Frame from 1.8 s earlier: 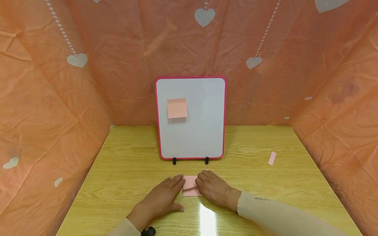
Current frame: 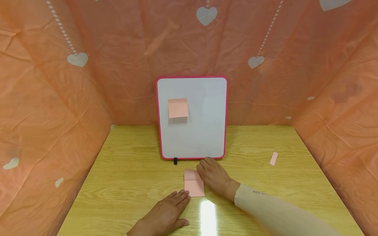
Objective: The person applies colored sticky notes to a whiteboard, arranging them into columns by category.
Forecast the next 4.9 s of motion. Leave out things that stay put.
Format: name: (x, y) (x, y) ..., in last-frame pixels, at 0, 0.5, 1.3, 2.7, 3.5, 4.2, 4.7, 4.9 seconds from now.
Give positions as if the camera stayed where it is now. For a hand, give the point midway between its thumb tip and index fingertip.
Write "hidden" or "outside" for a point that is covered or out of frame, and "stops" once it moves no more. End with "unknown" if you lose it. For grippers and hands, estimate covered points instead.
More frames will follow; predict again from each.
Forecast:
pink square sticky note: (192, 174) (193, 173) (193, 171) (182, 138) (175, 130) stops
right hand: (201, 171) (202, 169) (203, 167) (190, 142) (183, 133) stops

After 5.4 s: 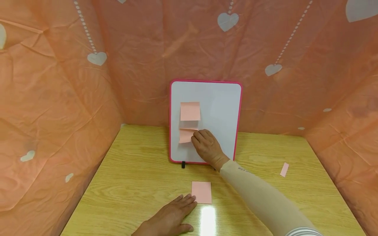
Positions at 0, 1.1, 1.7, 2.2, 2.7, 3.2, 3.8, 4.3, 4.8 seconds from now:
left hand: (193, 215) (194, 216) (193, 214) (188, 187) (186, 148) (187, 139) (178, 140) (180, 140) (183, 139)

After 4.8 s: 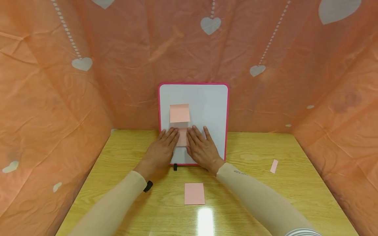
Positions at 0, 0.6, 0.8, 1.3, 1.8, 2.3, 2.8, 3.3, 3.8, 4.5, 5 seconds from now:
right hand: (185, 140) (176, 141) (182, 140) (183, 142) stops

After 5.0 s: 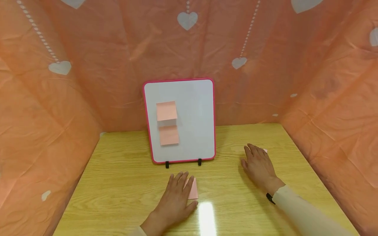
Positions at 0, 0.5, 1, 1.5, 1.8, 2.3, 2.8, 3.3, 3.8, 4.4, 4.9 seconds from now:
pink square sticky note pad: (191, 189) (188, 187) (187, 186) (184, 186) (181, 185) (176, 185) (170, 182) stops
narrow pink sticky strip pad: (265, 151) (263, 153) (264, 153) (261, 154) (254, 156) (234, 163) (215, 172) (206, 179) (202, 181) (202, 181) (202, 186)
left hand: (192, 189) (197, 197) (195, 199) unknown
right hand: (242, 154) (258, 158) (258, 162) (256, 164) (249, 167) (233, 176) (214, 186) (205, 194) (202, 197) stops

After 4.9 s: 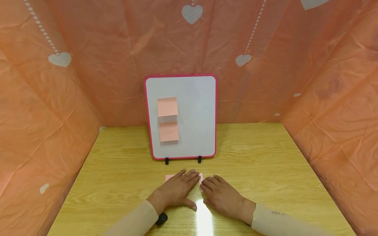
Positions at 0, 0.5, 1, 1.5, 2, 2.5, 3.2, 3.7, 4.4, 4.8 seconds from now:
right hand: (200, 194) (201, 191) (201, 191) (200, 190) (200, 187) (200, 183) stops

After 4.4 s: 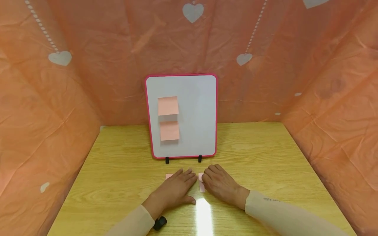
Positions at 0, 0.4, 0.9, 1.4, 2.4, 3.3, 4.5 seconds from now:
narrow pink sticky strip: (201, 176) (200, 176) (201, 176) (201, 172) (200, 152) (200, 106) (199, 101)
left hand: (195, 190) (199, 200) stops
right hand: (203, 182) (202, 180) (202, 174) (202, 168) (204, 153) (205, 109) (202, 105)

